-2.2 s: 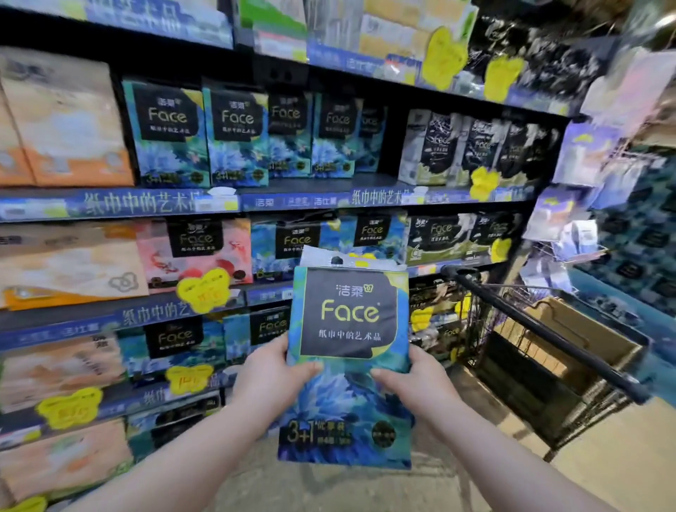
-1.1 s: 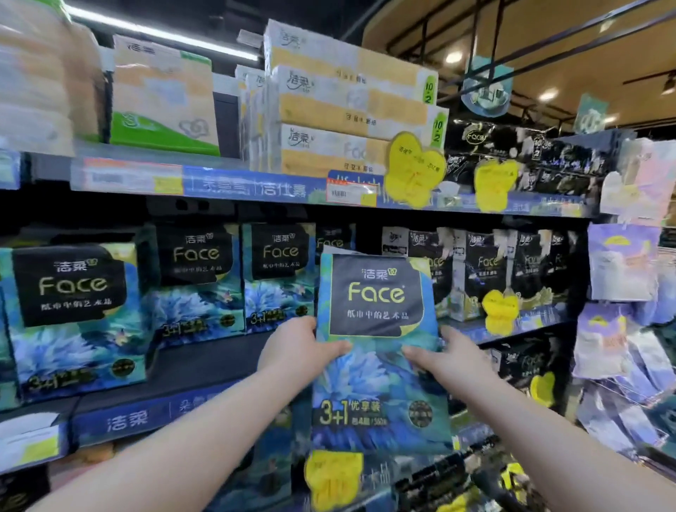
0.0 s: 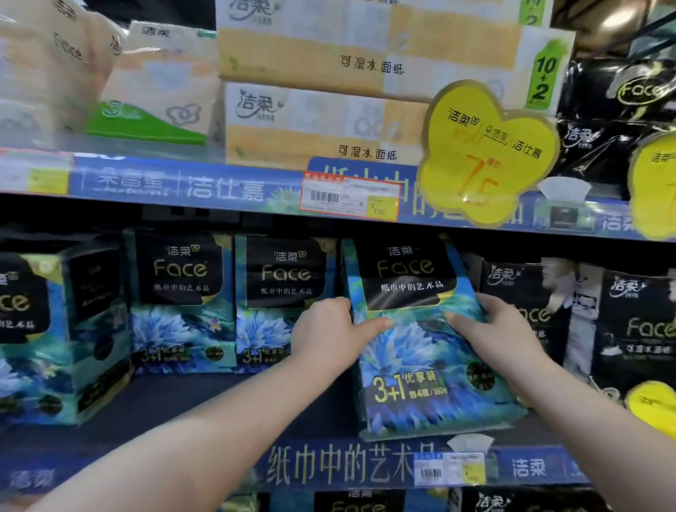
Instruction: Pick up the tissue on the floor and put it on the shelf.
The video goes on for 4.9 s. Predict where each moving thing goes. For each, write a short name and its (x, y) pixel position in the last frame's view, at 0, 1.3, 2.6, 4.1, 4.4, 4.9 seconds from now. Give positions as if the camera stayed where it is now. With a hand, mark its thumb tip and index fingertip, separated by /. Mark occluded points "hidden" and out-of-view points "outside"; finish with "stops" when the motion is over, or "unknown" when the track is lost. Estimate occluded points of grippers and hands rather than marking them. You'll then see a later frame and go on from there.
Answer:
blue floral Face tissue pack: (423, 336) (399, 325) (380, 306) hidden hidden hidden
left hand: (394, 316)/(351, 324) (369, 333)/(341, 279) (317, 350)/(326, 286) unknown
right hand: (442, 310)/(454, 304) (408, 366)/(443, 309) (374, 345)/(389, 290) outside unknown

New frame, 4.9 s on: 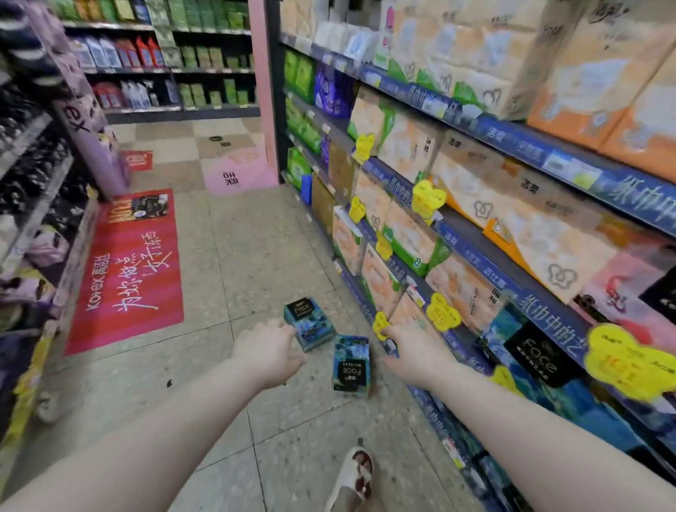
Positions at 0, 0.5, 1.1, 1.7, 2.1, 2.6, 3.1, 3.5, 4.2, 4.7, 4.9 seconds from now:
blue floral Face tissue pack: (352, 364) (352, 364) (352, 364) (352, 364) (353, 365) (350, 355) (352, 298) (384, 280) outside hidden hidden
left hand: (306, 353)/(295, 330) (319, 299)/(308, 294) (317, 287)/(312, 287) (335, 340)/(328, 339) (341, 359)/(330, 361) (341, 345)/(336, 346) (340, 280)/(339, 278) (369, 256)/(369, 254) outside unknown
right hand: (380, 354)/(381, 332) (379, 303)/(382, 299) (368, 299)/(372, 298) (365, 341)/(368, 343) (361, 363)/(372, 363) (355, 349)/(361, 351) (358, 285)/(368, 295) (387, 271)/(396, 278) outside unknown

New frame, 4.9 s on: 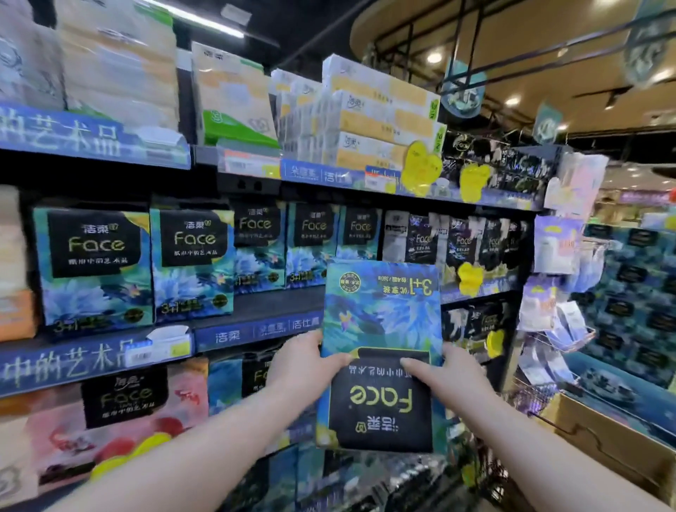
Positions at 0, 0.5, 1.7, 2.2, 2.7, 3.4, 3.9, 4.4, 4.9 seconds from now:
blue floral Face tissue pack: (382, 357) (325, 275) (295, 266) (297, 268) (301, 285) (275, 262) (253, 270) (240, 272) (236, 270)
left hand: (352, 351)/(344, 344) (315, 264)/(301, 273) (315, 219)/(296, 193) (279, 263)/(261, 249) (331, 252)/(313, 224) (286, 230)/(263, 218) (278, 260)/(267, 217) (243, 269)/(256, 225) (257, 267)/(256, 225)
right hand: (398, 359)/(416, 359) (345, 262)/(353, 266) (323, 293)/(322, 274) (346, 254)/(334, 232) (350, 256)/(362, 234) (310, 261)/(311, 254) (288, 272)/(292, 240) (278, 275)/(292, 246) (286, 277)/(290, 247)

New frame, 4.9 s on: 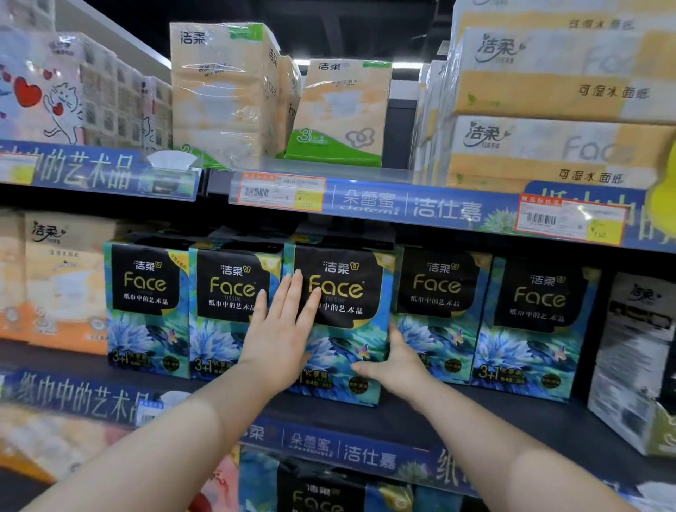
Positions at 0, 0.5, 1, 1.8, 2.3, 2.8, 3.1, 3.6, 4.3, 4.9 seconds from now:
blue floral Face tissue pack: (336, 322) (312, 328) stops
left hand: (313, 338)/(315, 277) (250, 443)/(240, 374) outside unknown
right hand: (351, 364)/(382, 313) (285, 422)/(285, 362) outside outside outside outside outside outside outside outside

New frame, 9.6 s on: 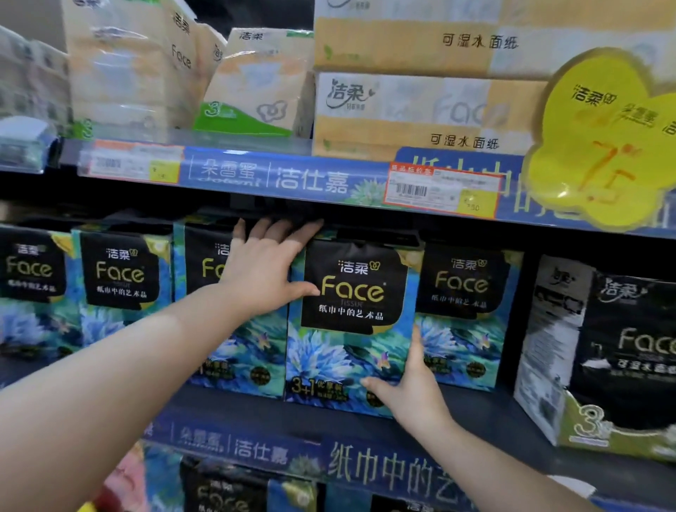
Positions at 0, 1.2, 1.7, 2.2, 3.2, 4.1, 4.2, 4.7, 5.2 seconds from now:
blue floral Face tissue pack: (463, 317) (460, 314) (470, 322) (484, 339) stops
left hand: (324, 284)/(318, 209) (402, 292)/(391, 223) (402, 292)/(391, 225) (402, 292)/(395, 220) (378, 294)/(375, 221) (249, 275)/(242, 206) (245, 272)/(243, 211) (246, 269)/(244, 203) (235, 300)/(238, 231)
right hand: (362, 373)/(415, 311) (454, 267)/(471, 223) (461, 268)/(472, 236) (470, 281)/(484, 235) (449, 270)/(452, 236) (306, 280)/(315, 216) (306, 279)/(316, 216) (280, 279)/(285, 212) (280, 282)/(284, 217)

